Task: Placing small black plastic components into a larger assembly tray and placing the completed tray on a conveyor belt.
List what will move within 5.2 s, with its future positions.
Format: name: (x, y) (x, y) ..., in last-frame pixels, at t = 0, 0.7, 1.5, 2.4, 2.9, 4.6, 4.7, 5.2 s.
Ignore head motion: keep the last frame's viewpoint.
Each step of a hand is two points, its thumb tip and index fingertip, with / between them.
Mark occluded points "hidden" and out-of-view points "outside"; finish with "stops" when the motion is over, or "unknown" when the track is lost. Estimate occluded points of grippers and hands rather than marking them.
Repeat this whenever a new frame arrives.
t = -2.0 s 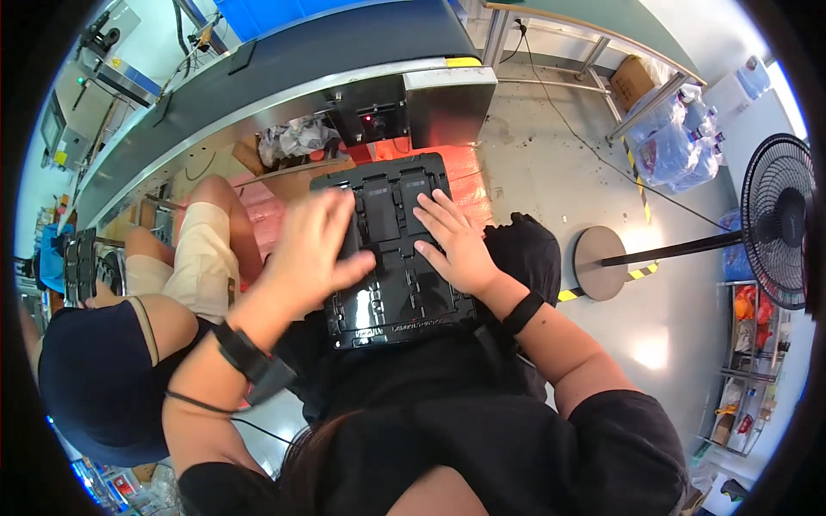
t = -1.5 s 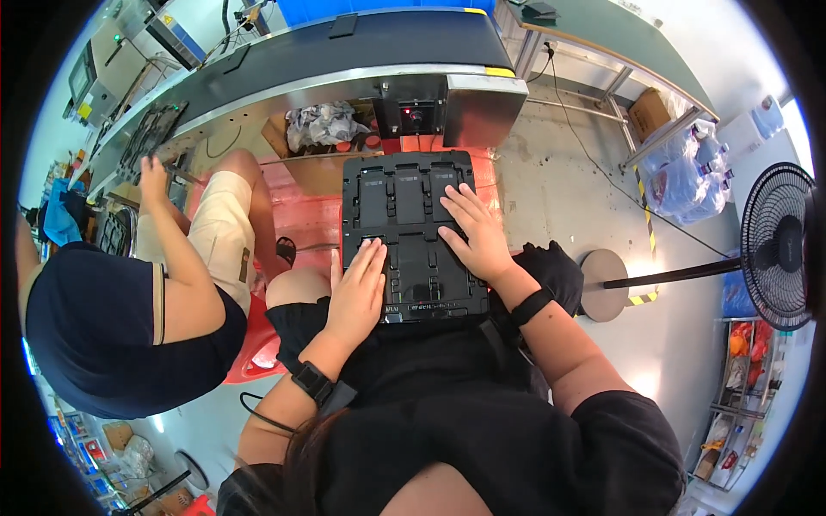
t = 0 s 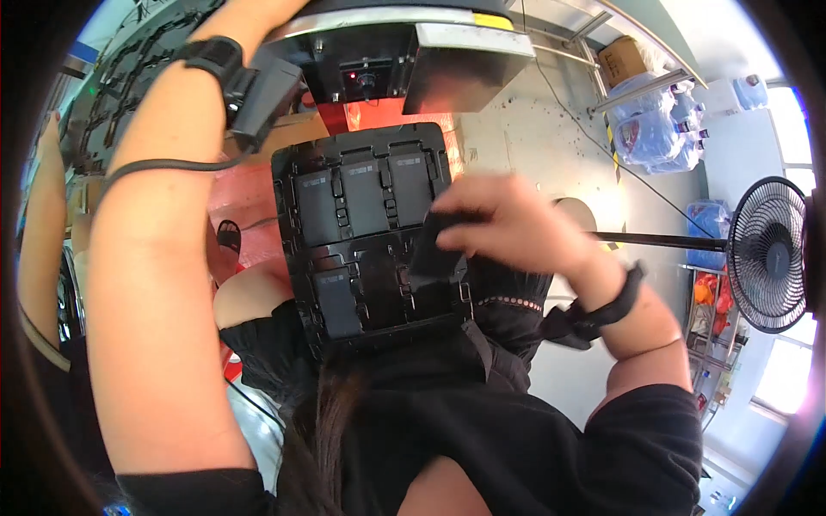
black plastic tray: (136, 80) (136, 80) (136, 80) (369, 229) (370, 240) stops
flat black rectangular component: (438, 246) (426, 252) (421, 265) hidden hidden hidden hidden hidden
flat black rectangular component: hidden hidden (113, 56) (113, 56) (113, 56) (363, 200) stops
left hand: outside (370, 276)/(376, 240) (388, 276)/(384, 249) (315, 254)/(287, 228) (255, 241)/(228, 200) (347, 226)/(331, 174) (350, 225)/(334, 174) outside
right hand: (448, 241)/(438, 210) (439, 285)/(425, 233) (460, 96)/(459, 36) (410, 270)/(412, 221) (470, 160)/(443, 103) (393, 229)/(382, 195) (393, 161)/(385, 133) outside

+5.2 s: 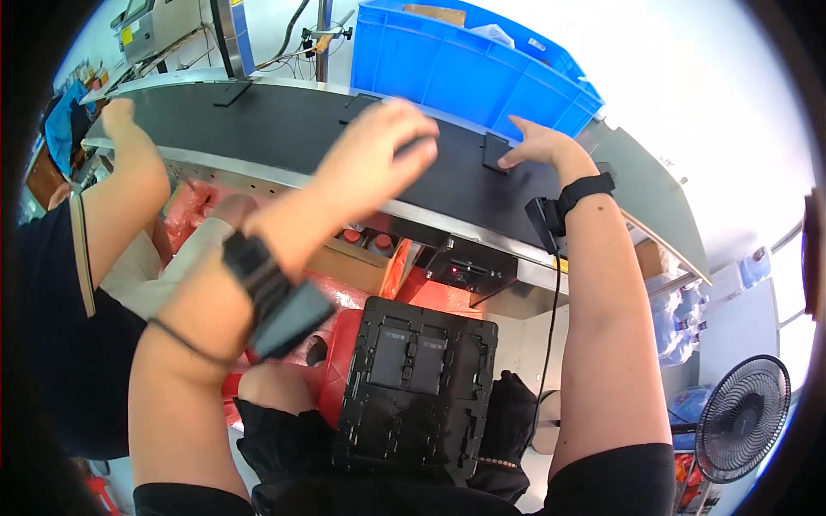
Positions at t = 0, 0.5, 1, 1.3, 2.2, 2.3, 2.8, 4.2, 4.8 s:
flat black rectangular component: (497, 152) (550, 195) (466, 368) stops
flat black rectangular component: (359, 110) (406, 173) (451, 237) (380, 421) (375, 431) stops
flat black rectangular component: (231, 93) (231, 93) (231, 93) (231, 93) (231, 93) (231, 93) (533, 169) (448, 423) (449, 426)
flat black rectangular component: hidden hidden (289, 135) (289, 135) (289, 135) (289, 135) hidden (412, 417) (411, 417)
left hand: (424, 157)/(424, 135) (432, 141)/(419, 107) (461, 255)/(462, 191) (385, 452)/(392, 395) (389, 224)/(373, 183) (389, 154)/(373, 117) (429, 138)/(422, 109) (411, 421)/(418, 404) (420, 447)/(431, 420)
right hand: (504, 166)/(512, 127) (573, 178)/(572, 174) (461, 367)/(467, 340) (445, 405)/(451, 370) (509, 153)/(519, 94) (498, 153)/(509, 97) (558, 174)/(560, 149) (441, 438)/(448, 418) (514, 346)/(526, 319)

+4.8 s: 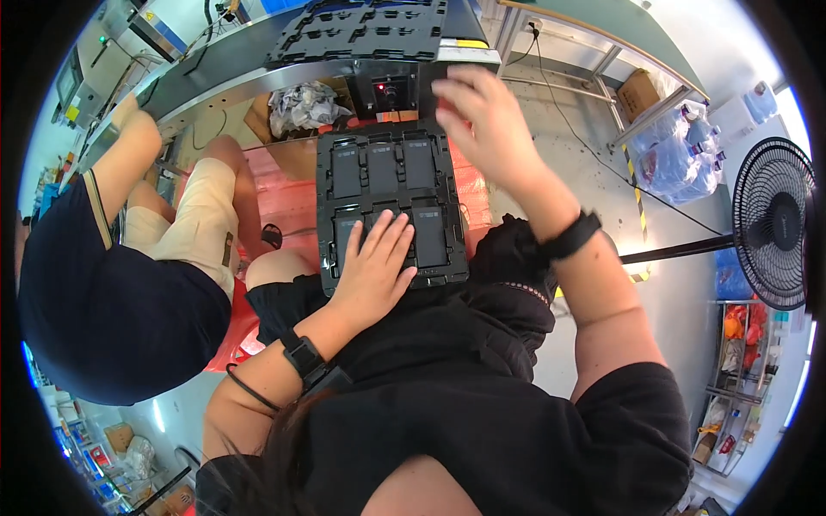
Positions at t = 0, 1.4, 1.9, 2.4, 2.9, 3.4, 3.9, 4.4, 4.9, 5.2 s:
black plastic tray: (361, 31) (401, 210) (391, 204) stops
flat black rectangular component: (196, 61) (196, 61) (196, 61) (196, 61) outside (383, 163) (381, 165) stops
flat black rectangular component: (148, 93) (148, 93) (148, 93) (148, 93) (240, 72) (336, 69) (344, 172) stops
flat black rectangular component: hidden (131, 76) (131, 76) (131, 76) (131, 76) (131, 76) (131, 76) outside (357, 2) (410, 140)
flat black rectangular component: hidden hidden hidden hidden hidden (182, 60) (182, 60) (182, 60) (232, 55) (261, 56)
left hand: (408, 269)/(407, 233) (341, 239)/(318, 215) (335, 244)/(323, 220) (297, 74)/(286, 50) (384, 15)/outside (362, 95)/(337, 53) (368, 194)/(354, 150) (352, 188)/(354, 160) (288, 5)/outside (307, 22)/(310, 4)
right hand: (444, 119)/(439, 88) (362, 277)/(350, 261) (450, 193)/(456, 200) outside outside/(462, 10) (373, 183)/(408, 185) (396, 201)/(392, 170) outside (426, 30)/(450, 52) (424, 165)/(446, 183)

